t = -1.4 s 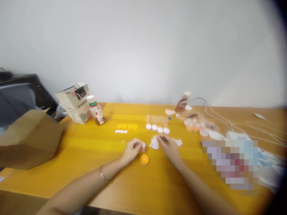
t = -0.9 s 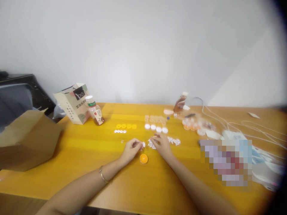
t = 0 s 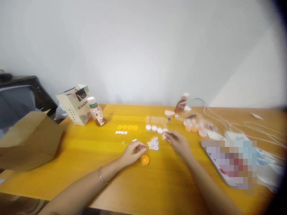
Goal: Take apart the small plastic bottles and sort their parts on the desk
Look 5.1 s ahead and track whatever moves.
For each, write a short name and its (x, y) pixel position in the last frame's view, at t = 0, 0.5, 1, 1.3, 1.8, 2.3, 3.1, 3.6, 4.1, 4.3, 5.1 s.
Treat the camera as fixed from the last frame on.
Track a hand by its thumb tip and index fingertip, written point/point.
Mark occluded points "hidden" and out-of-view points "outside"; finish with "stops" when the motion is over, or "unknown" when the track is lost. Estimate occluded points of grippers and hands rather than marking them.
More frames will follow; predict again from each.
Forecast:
orange round plastic cap: (145, 160) (145, 160) (146, 159) (147, 160) (150, 152) (154, 135) (146, 124) (171, 131) stops
small white plastic insert: (165, 137) (179, 144) hidden hidden hidden hidden hidden hidden hidden hidden hidden
left hand: (145, 150)/(146, 148) (144, 168)/(147, 157) (145, 166)/(147, 158) (146, 168)/(147, 158) (146, 166)/(146, 158) (146, 165)/(149, 157) (146, 165)/(149, 157) (147, 164)/(150, 157) (147, 164)/(149, 155) (147, 160)/(147, 159) (145, 161)/(144, 162)
right hand: (166, 135)/(164, 134) (177, 141)/(178, 141) (167, 143)/(170, 142) (147, 167)/(148, 161) (153, 155)/(152, 150) (155, 138)/(155, 134) (147, 126)/(149, 123) (171, 132)/(174, 133) (153, 160)/(150, 150) (150, 166)/(145, 155) (149, 162)/(150, 162)

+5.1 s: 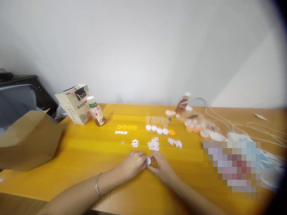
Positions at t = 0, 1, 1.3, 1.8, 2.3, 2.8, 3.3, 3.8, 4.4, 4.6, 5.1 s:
left hand: (145, 162)/(144, 163) (139, 145)/(140, 146) (148, 161)/(149, 159) (150, 161)/(149, 159) (149, 158)/(148, 158) (136, 143)/(133, 144) (145, 159)/(145, 156) (145, 159)/(144, 159) (144, 160)/(144, 161) (145, 161)/(145, 161) (139, 154)/(140, 154)

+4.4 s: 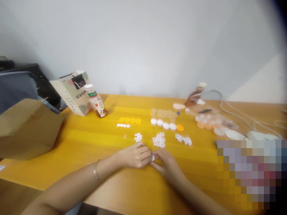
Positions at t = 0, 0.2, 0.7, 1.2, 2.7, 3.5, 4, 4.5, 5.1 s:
white plastic disc with center hole: (152, 158) (153, 158) (150, 157) (150, 157) (116, 119) stops
clear plastic cup: hidden hidden hidden hidden hidden hidden (165, 157) (152, 169) (154, 169)
white round plastic cap: hidden hidden hidden hidden hidden hidden (160, 159) (152, 169) (151, 169)
left hand: (148, 158)/(148, 158) (148, 159)/(149, 158) (143, 151)/(143, 151) (121, 138)/(121, 138) (114, 120)/(115, 122) (113, 119)/(115, 121) (142, 155)/(146, 147) (149, 175)/(154, 164) (147, 155)/(151, 153)
right hand: (152, 160)/(152, 158) (152, 161)/(152, 159) (151, 161)/(153, 159) (152, 160)/(153, 158) (176, 140)/(174, 136) unknown

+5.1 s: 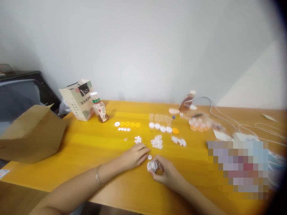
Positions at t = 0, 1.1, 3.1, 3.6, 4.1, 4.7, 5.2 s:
small white plastic disc: (149, 157) (116, 129) stops
clear plastic cup: (153, 165) (153, 161) (172, 121) stops
white round plastic cap: (151, 167) (150, 163) (148, 156) (148, 157) (148, 157) (150, 159) (149, 160)
small white plastic insert: hidden hidden (149, 155) (148, 156) (149, 155) (154, 151) (162, 141)
left hand: (147, 155)/(151, 152) (116, 127)/(116, 128) (149, 163)/(149, 156) (149, 163)/(150, 156) (152, 163)/(153, 156) (151, 165)/(152, 158) (151, 171)/(154, 149)
right hand: (153, 170)/(154, 168) (152, 165)/(153, 163) (175, 123)/(175, 120) (162, 137)/(161, 134) (150, 157)/(149, 157) (153, 153)/(152, 151) (162, 143)/(161, 141)

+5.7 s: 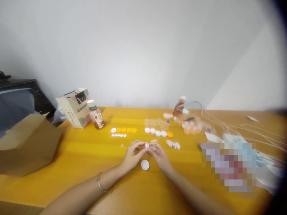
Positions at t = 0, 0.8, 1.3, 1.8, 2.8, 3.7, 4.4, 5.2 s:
left hand: (147, 149)/(148, 144) (144, 152)/(148, 145) (143, 154)/(149, 146) (143, 154)/(148, 148) (145, 154)/(149, 148) (142, 151)/(145, 142) (144, 152)/(148, 144) (146, 150)/(148, 155)
right hand: (149, 147)/(149, 146) (148, 151)/(146, 147) (148, 151)/(145, 149) (148, 150)/(144, 151) (148, 146)/(149, 150) (152, 142)/(150, 141) (147, 152)/(144, 149) (149, 149)/(147, 153)

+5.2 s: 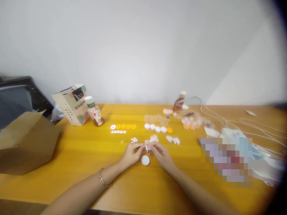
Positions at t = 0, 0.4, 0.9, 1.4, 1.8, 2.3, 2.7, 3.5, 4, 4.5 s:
small white plastic insert: (147, 147) (146, 145) (144, 145) (144, 144) (144, 145) (144, 145) (150, 151) (176, 139) (174, 139) (172, 139)
left hand: (146, 146)/(148, 151) (145, 145)/(148, 149) (143, 144)/(144, 149) (143, 143)/(144, 148) (143, 144)/(144, 149) (144, 144)/(145, 149) (147, 149)/(149, 151) (163, 142)/(168, 137) (163, 146)/(167, 140) (156, 149)/(159, 144)
right hand: (149, 145)/(147, 150) (149, 144)/(146, 145) (158, 135)/(157, 136) (153, 140)/(150, 139) (172, 134)/(166, 130) (165, 138)/(159, 134) (148, 152)/(145, 150) (177, 138)/(174, 138) (176, 138)/(174, 138) (173, 138)/(172, 138)

